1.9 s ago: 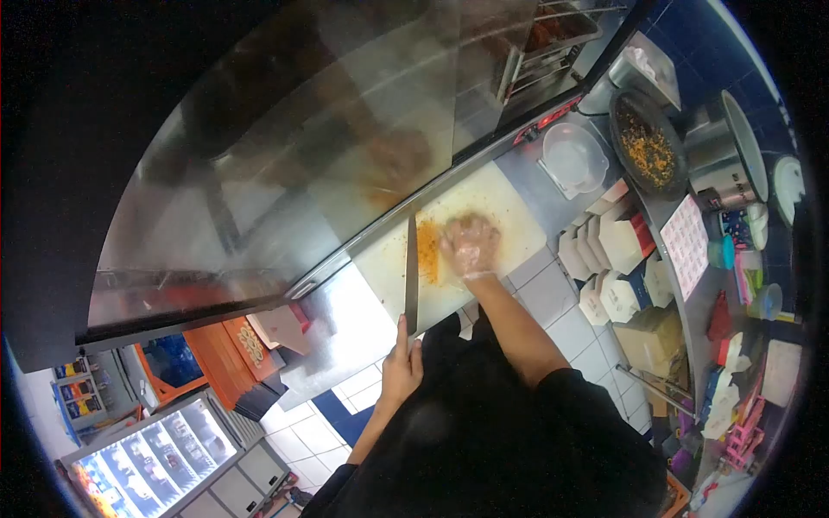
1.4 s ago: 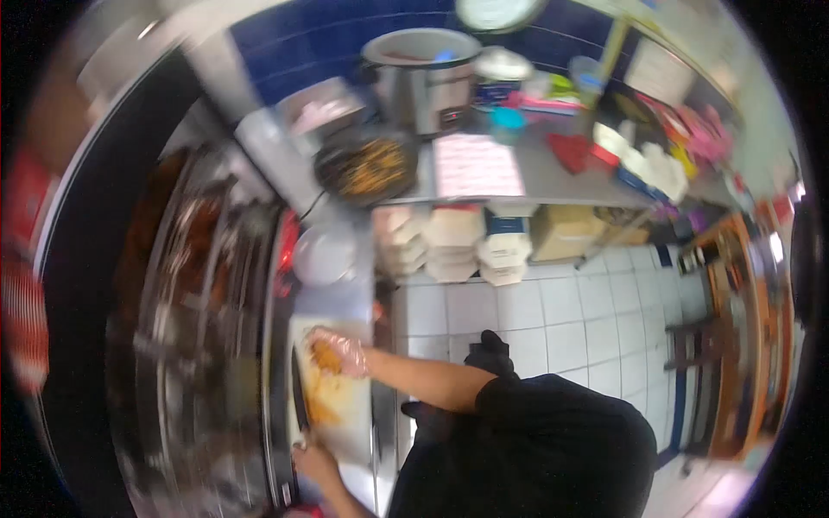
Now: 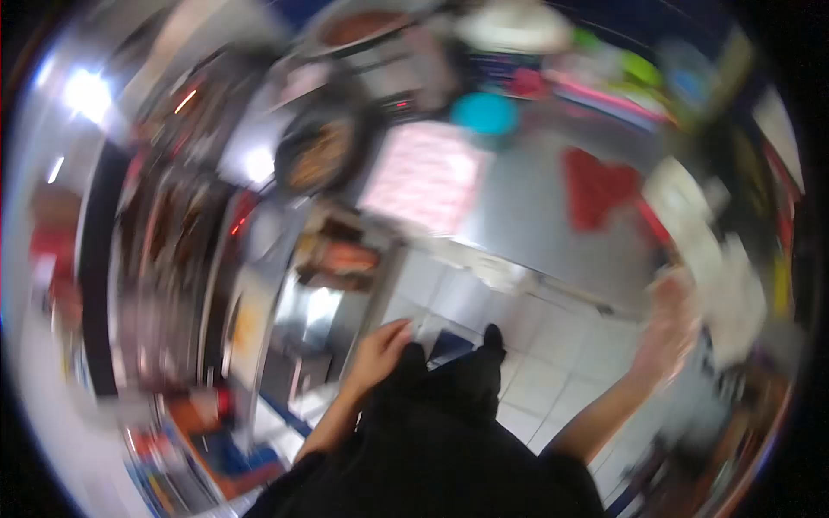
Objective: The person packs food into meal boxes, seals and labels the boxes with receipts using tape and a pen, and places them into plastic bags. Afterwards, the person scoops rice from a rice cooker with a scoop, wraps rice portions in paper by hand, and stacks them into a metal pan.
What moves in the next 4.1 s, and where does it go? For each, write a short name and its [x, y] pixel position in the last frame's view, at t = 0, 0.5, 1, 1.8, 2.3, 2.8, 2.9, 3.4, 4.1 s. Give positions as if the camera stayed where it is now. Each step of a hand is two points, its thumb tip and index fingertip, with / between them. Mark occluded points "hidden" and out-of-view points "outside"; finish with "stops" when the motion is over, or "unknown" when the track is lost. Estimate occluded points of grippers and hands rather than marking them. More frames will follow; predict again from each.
sliding glass door of food warmer: [159, 304] [159, 304] [159, 304] [159, 304] [156, 276] [146, 251] [146, 251] hidden hidden
left hand: [405, 333]/[405, 320] [229, 343]/[234, 343] [216, 337]/[220, 340] [234, 351]/[226, 347] [203, 337]/[195, 334] [217, 321]/[207, 302] [222, 307]/[230, 294] [434, 362]/[444, 319] [674, 311]/[690, 298]
right hand: [681, 316]/[675, 282] [226, 330]/[235, 338] [214, 284]/[223, 296] [203, 276]/[208, 271] [174, 236]/[171, 234] [185, 233]/[181, 206] [182, 283]/[176, 262] [466, 300]/[447, 284] [703, 350]/[685, 332]

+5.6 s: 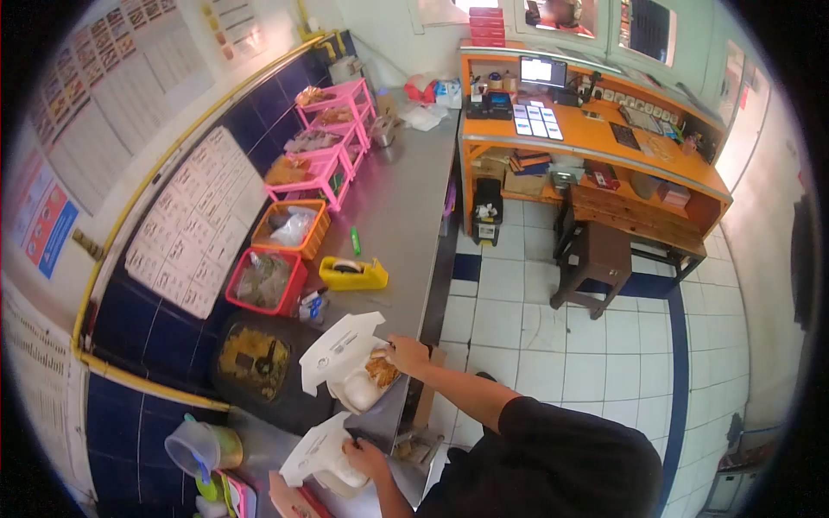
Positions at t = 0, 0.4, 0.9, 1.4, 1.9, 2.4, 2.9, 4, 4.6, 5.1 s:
sliced fried chicken cutlet: [381, 370] [387, 336] [383, 336] [369, 332] stops
paper meal box with orange lid: [364, 379] [374, 343] [375, 343] [364, 342] stops
paper meal box with orange lid: [339, 470] [341, 416] [342, 403] [348, 408] [352, 403] stops
left hand: [359, 439]/[352, 438] [353, 379]/[348, 383] [360, 362]/[351, 371] [357, 370]/[349, 375] [497, 490]/[490, 492] [555, 507]/[556, 509] [430, 378]/[420, 378] [388, 198]/[380, 229] [407, 199]/[395, 205] [396, 199]/[387, 203]
right hand: [387, 346]/[390, 344] [378, 311]/[383, 314] [378, 308]/[384, 313] [420, 299]/[419, 302] [529, 395]/[532, 391] [522, 406]/[519, 402] [551, 330]/[557, 337] [438, 172]/[439, 166] [412, 187]/[408, 183] [385, 165]/[383, 164]

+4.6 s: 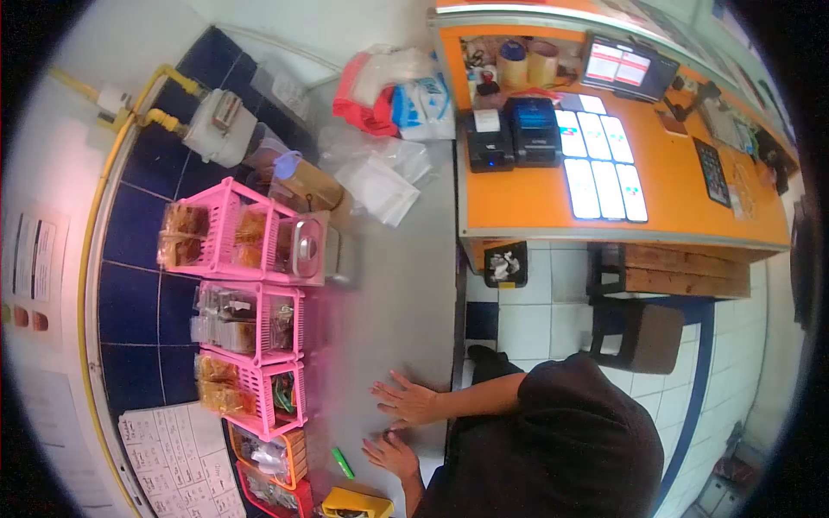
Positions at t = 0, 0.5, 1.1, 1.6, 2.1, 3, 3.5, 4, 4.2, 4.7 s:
brown sauce packet: hidden hidden hidden hidden hidden [271, 492] outside outside stops
left hand: [391, 435]/[377, 437] [375, 436]/[365, 440] [370, 439]/[364, 444] [370, 439]/[362, 444] [401, 495]/[396, 488] outside outside outside outside outside
right hand: [395, 427]/[386, 407] [341, 419]/[337, 401] [233, 341]/[228, 323] [237, 329]/[238, 321] [255, 286]/[247, 276] [275, 509]/[273, 505] outside outside outside [286, 502]/[282, 496]

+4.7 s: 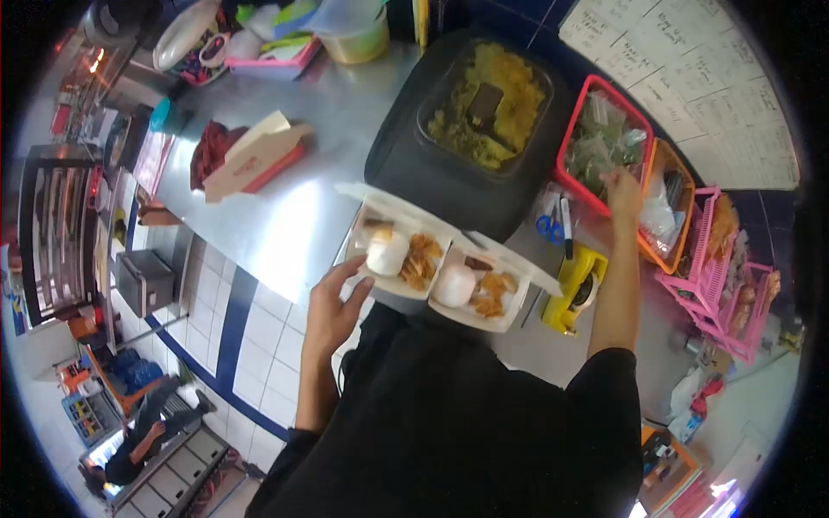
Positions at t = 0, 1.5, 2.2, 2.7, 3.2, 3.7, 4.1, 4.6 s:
black mesh food cover: [469, 129] [469, 129] [469, 129] [469, 129] [473, 128] [486, 104] [552, 25] outside
black serving spoon: [483, 123] [483, 123] [483, 123] [483, 123] [483, 123] [483, 123] [483, 123] [470, 137]
left hand: [370, 280]/[362, 257] [344, 203]/[346, 188] [332, 192]/[337, 186] [348, 136]/[349, 133] [371, 132]/[372, 155] [383, 94]/[379, 95] outside outside
right hand: [606, 176]/[613, 175] [471, 346]/[471, 330] [740, 432]/[738, 422] [576, 221]/[589, 228] [602, 184]/[618, 187] [583, 148]/[609, 141] [502, 135]/[512, 148] [474, 152]/[477, 156]

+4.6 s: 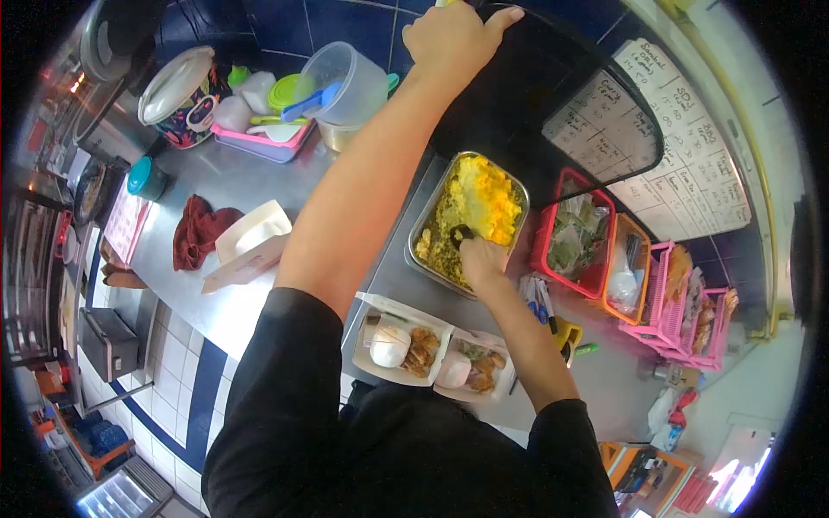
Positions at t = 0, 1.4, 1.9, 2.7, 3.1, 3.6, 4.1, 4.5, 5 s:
black serving spoon: [462, 237] [463, 229] [516, 392] [540, 300] [485, 167] [472, 185] [448, 250] [440, 240] [450, 261]
portion of scrambled egg: hidden [453, 231] [515, 390] [478, 389] stops
left hand: [516, 12]/[458, 29] [342, 286]/[335, 297] stops
right hand: [470, 254]/[471, 256] [467, 237]/[477, 244] [525, 400]/[527, 408] [538, 329]/[544, 334] [478, 182]/[478, 175] [458, 196]/[464, 196] [438, 258]/[448, 260] [436, 261]/[445, 259] [448, 271]/[457, 269]

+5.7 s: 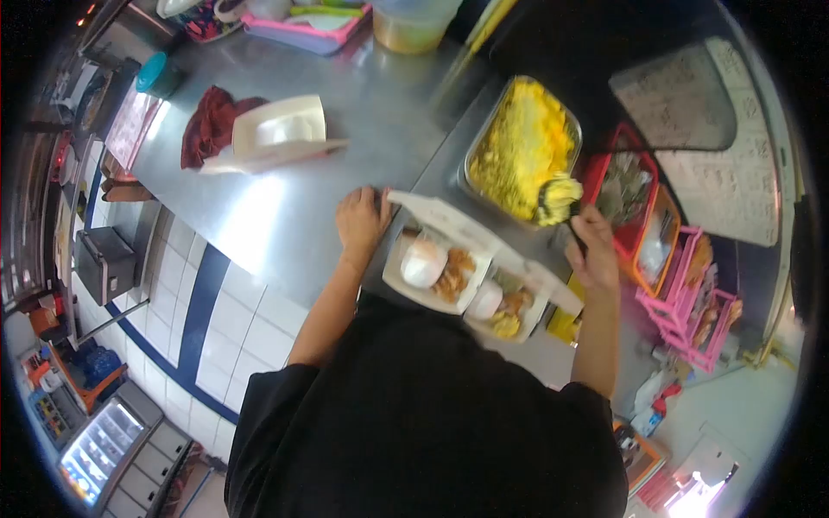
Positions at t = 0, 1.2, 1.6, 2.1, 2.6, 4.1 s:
black serving spoon: [561, 203] [471, 290] [545, 202] [519, 154] stops
portion of scrambled egg: [505, 325] [505, 325] [505, 325] [505, 325] [512, 332] [515, 346]
portion of scrambled egg: [560, 198] [453, 300] stops
left hand: [388, 192]/[374, 201] [385, 195]/[375, 201] [385, 196]/[375, 200] [452, 336]/[453, 331] [457, 311]/[452, 282] [497, 294]/[490, 286]
right hand: [569, 219]/[574, 228] [471, 323]/[477, 324] [567, 254]/[571, 247] [536, 334]/[539, 325] [532, 345]/[537, 332] [551, 339]/[550, 317]

